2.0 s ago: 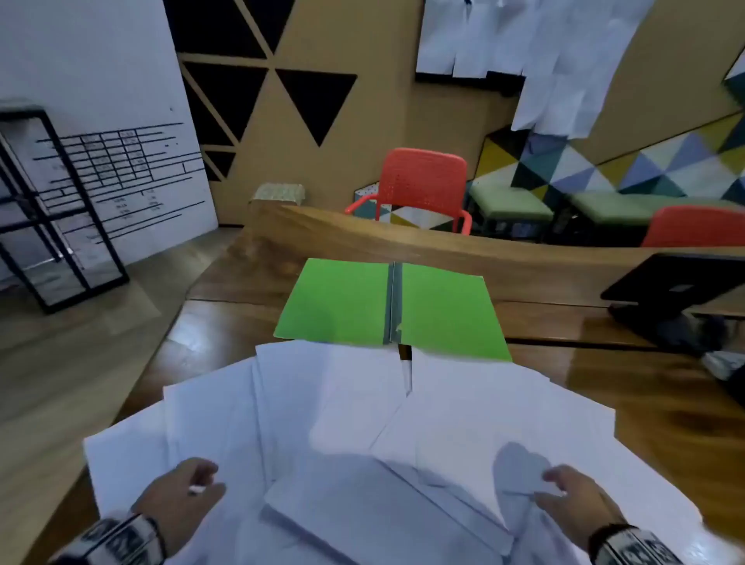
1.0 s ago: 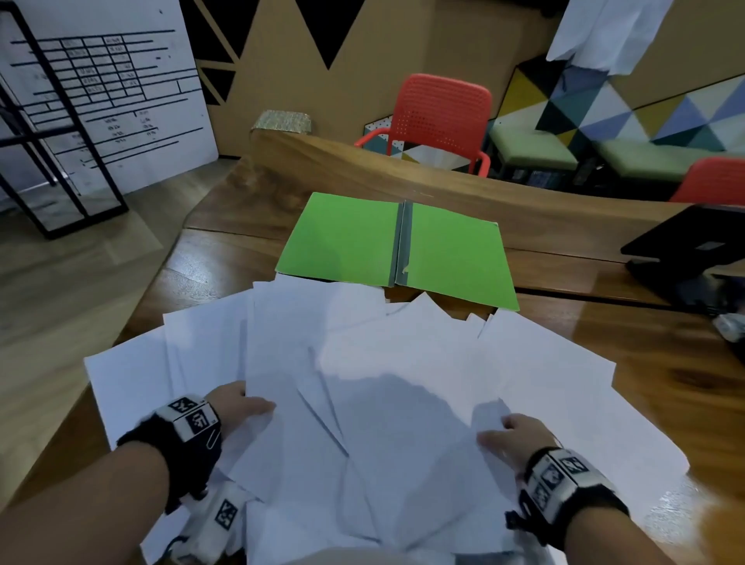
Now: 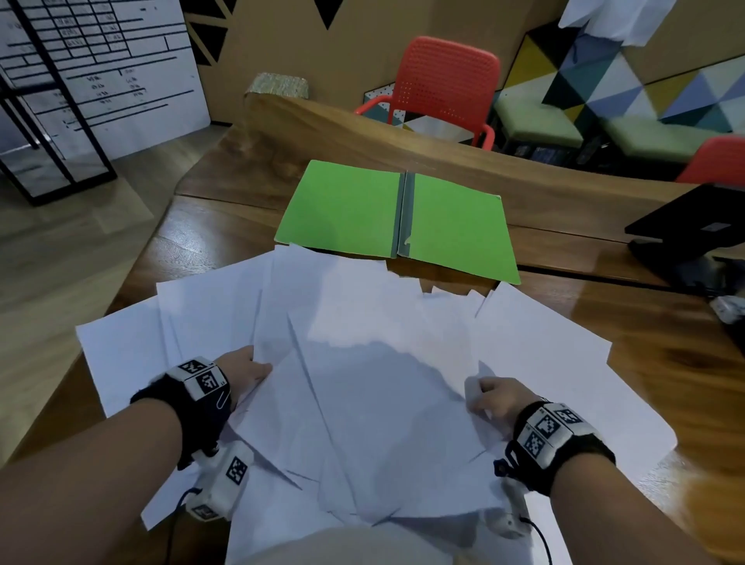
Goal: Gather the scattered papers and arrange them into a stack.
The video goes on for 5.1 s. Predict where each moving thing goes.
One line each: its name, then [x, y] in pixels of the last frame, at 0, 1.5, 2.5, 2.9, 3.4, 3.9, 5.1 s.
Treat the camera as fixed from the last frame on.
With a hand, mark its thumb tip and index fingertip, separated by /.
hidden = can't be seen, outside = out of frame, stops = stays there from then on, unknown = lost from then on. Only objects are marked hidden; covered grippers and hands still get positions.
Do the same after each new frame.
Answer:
left hand: [269, 372]/[269, 362] [291, 379]/[277, 361] [289, 384]/[281, 369] [286, 358]/[278, 359] [298, 381]/[283, 358] [298, 382]/[288, 360] [298, 377]/[290, 353]
right hand: [467, 408]/[473, 409] [541, 420]/[556, 419] [665, 280]/[674, 286] [463, 365]/[478, 346] [537, 409]/[571, 401] [507, 402]/[596, 417] [566, 449]/[575, 449]

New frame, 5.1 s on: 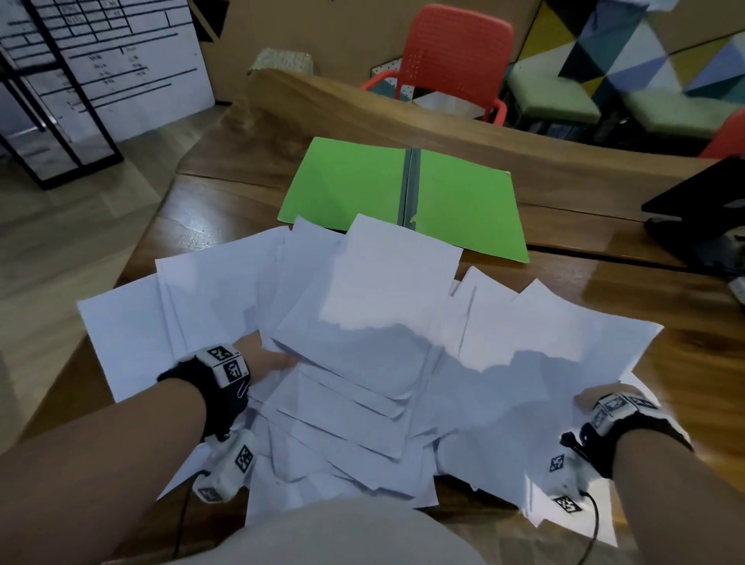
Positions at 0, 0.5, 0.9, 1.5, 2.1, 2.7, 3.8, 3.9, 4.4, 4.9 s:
white paper sheets: [370, 361] [375, 358] [375, 359] [386, 358] [366, 364] [366, 363] [351, 359] [358, 353] [370, 342] [378, 359]
left hand: [301, 355]/[293, 332] [299, 359]/[291, 337] [298, 360]/[289, 343] [306, 348]/[290, 347] [292, 360]/[284, 347] [294, 359]/[287, 345] [294, 362]/[296, 354] [297, 367]/[285, 363] [305, 359]/[293, 339] [323, 316]/[312, 346]
right hand: [571, 429]/[580, 430] [546, 396]/[569, 402] [624, 360]/[645, 362] [483, 312]/[498, 311] [505, 374]/[554, 379] [449, 371]/[469, 373] [592, 246]/[606, 253] [533, 273]/[542, 279] [423, 365]/[440, 369] [429, 366]/[438, 377]

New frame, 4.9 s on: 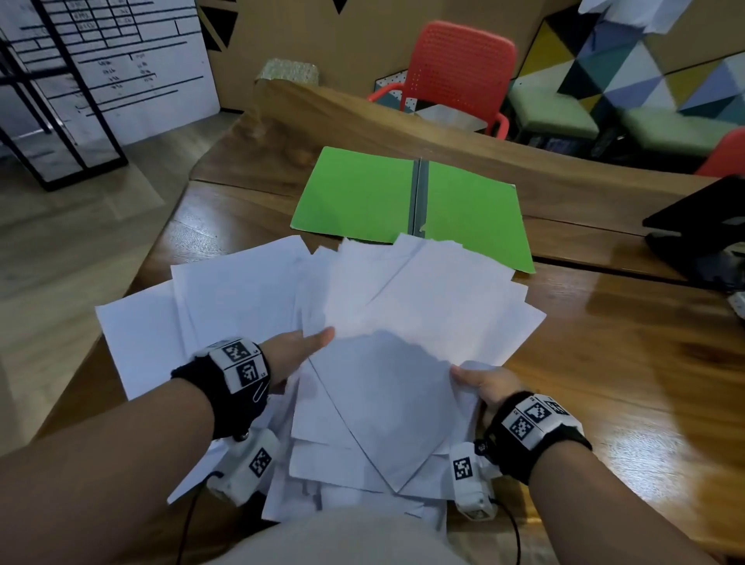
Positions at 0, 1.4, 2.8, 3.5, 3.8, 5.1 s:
white paper sheets: [390, 367] [394, 371] [398, 373] [385, 353] [393, 366] [403, 376]
left hand: [338, 323]/[324, 353] [305, 309]/[287, 311] [348, 350]/[317, 324] [274, 236]/[268, 227] [241, 103]/[223, 78] [365, 353]/[340, 333]
right hand: [439, 374]/[448, 385] [459, 389]/[484, 400] [452, 397]/[471, 406] [448, 392]/[475, 405] [448, 390]/[475, 401] [454, 397]/[474, 410]

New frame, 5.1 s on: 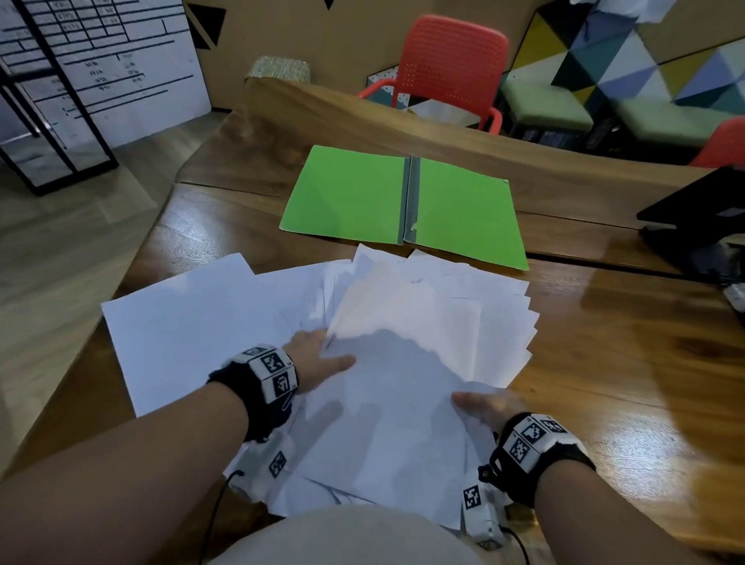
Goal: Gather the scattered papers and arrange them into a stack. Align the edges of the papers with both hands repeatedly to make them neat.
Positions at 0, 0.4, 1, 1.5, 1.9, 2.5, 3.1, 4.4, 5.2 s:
white paper sheets: [396, 379] [386, 378] [381, 375] [385, 376] [387, 373] [391, 374] [402, 373] [435, 149] [399, 242]
left hand: [356, 356]/[331, 336] [280, 329]/[268, 302] [268, 352]/[255, 355] [278, 366]/[259, 347] [286, 351]/[266, 341] [277, 135]/[266, 108] [352, 379]/[319, 347] [333, 205]/[315, 207] [340, 252]/[325, 212]
right hand: [447, 398]/[469, 411] [447, 397]/[474, 405] [445, 394]/[476, 403] [447, 396]/[481, 405] [448, 393]/[478, 403] [446, 394]/[467, 408] [444, 397]/[456, 400] [456, 245]/[473, 247] [455, 278]/[463, 263]

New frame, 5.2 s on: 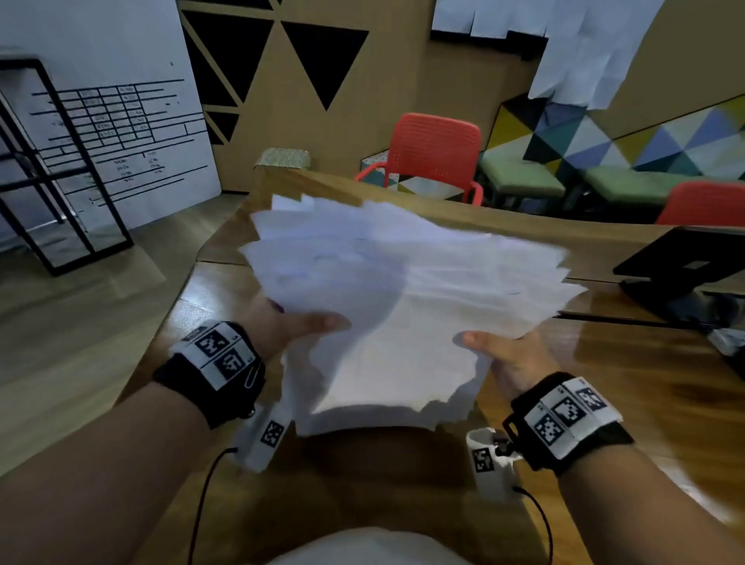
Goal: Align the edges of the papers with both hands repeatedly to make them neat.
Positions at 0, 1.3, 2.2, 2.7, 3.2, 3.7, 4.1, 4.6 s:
white paper sheets: [402, 309] [405, 312] [396, 322] [400, 320] [398, 321] [401, 333] [397, 330] [390, 330]
left hand: [354, 320]/[339, 287] [371, 246]/[358, 213] [359, 284]/[338, 278] [338, 247]/[340, 251] [349, 252]/[324, 242] [336, 243]/[341, 237] [360, 294]/[345, 292] [325, 252]/[338, 248]
right hand: [452, 337]/[457, 323] [485, 281]/[495, 256] [444, 298]/[456, 279] [488, 257]/[488, 267] [476, 257]/[491, 254] [479, 260]/[480, 264] [439, 300]/[453, 282] [463, 254]/[479, 266]

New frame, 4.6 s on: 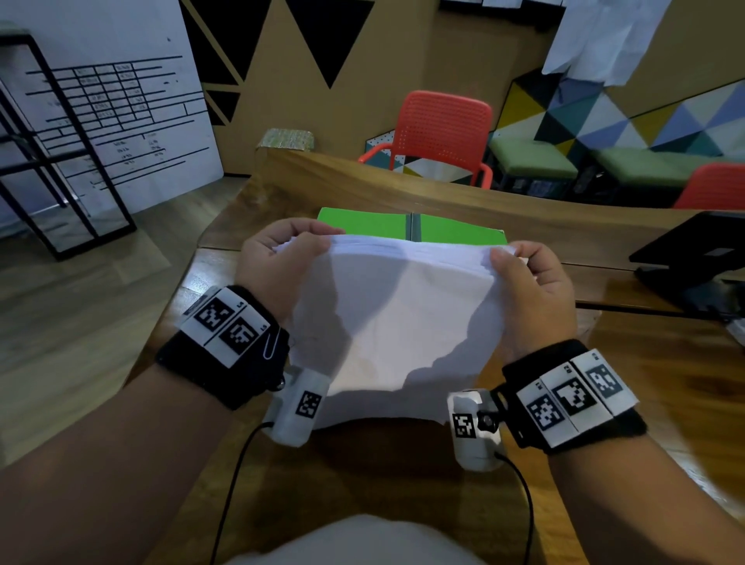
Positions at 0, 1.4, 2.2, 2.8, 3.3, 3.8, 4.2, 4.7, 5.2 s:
white paper sheets: [398, 326] [402, 298] [411, 324] [402, 323] [399, 307] [394, 316] [399, 321] [401, 321] [389, 336]
left hand: [329, 241]/[342, 237] [343, 297]/[340, 295] [358, 252]/[333, 239] [320, 241]/[345, 238] [347, 244]/[344, 234] [358, 263]/[341, 250] [354, 280]/[348, 293] [357, 332]/[326, 321] [323, 324]/[308, 319]
right hand: [479, 245]/[496, 257] [454, 288]/[475, 261] [506, 258]/[519, 248] [491, 254]/[492, 259] [463, 261]/[479, 268] [439, 276]/[460, 274] [446, 273]/[486, 261] [459, 277]/[465, 264] [452, 331]/[467, 320]

